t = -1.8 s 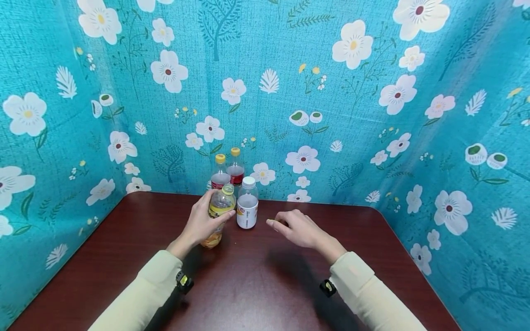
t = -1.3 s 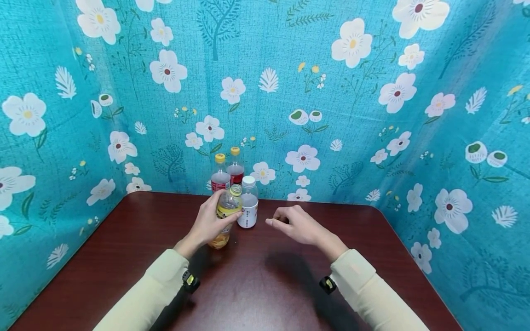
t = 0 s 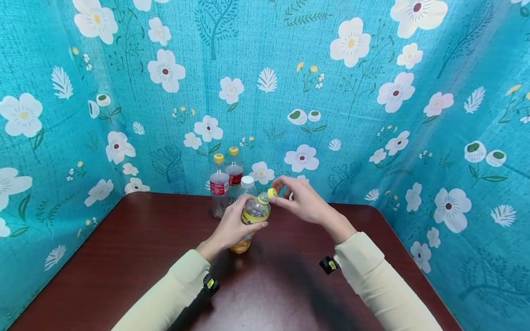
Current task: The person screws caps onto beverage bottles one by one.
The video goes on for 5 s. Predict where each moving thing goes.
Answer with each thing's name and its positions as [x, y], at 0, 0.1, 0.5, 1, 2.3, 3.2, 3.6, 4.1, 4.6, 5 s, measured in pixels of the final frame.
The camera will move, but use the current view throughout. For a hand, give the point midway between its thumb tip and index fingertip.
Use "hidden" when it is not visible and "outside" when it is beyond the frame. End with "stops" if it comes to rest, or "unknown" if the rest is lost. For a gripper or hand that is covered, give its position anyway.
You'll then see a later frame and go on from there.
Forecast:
yellow bottle cap: [272, 193] [272, 193] [272, 197] [275, 198] stops
left hand: [266, 211] [267, 212] [272, 213] stops
right hand: [275, 195] [274, 195] [275, 197] [277, 200] [278, 202] [279, 198] [282, 206] [278, 200] [281, 206] [275, 201]

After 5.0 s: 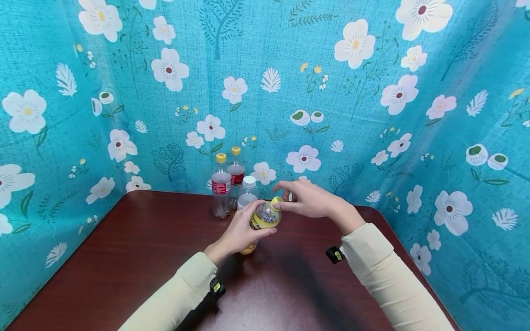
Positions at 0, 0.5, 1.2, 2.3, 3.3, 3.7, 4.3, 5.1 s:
right hand: [278, 202] [286, 205] [279, 205] [274, 210] [272, 204] [269, 209] [269, 207] [278, 210]

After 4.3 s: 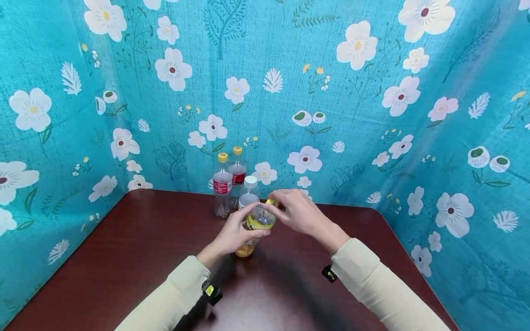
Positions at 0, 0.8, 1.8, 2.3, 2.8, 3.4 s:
clear bottle with yellow label: [256, 228] [257, 230] [256, 227] [257, 226] [238, 214] [222, 205]
yellow bottle cap: [272, 203] [274, 208] [271, 203] [272, 200] [242, 187] [222, 178]
left hand: [270, 216] [272, 220] [269, 217] [270, 215] [246, 201] [226, 191]
right hand: [271, 206] [279, 210] [269, 207] [272, 201] [279, 195] [301, 211]

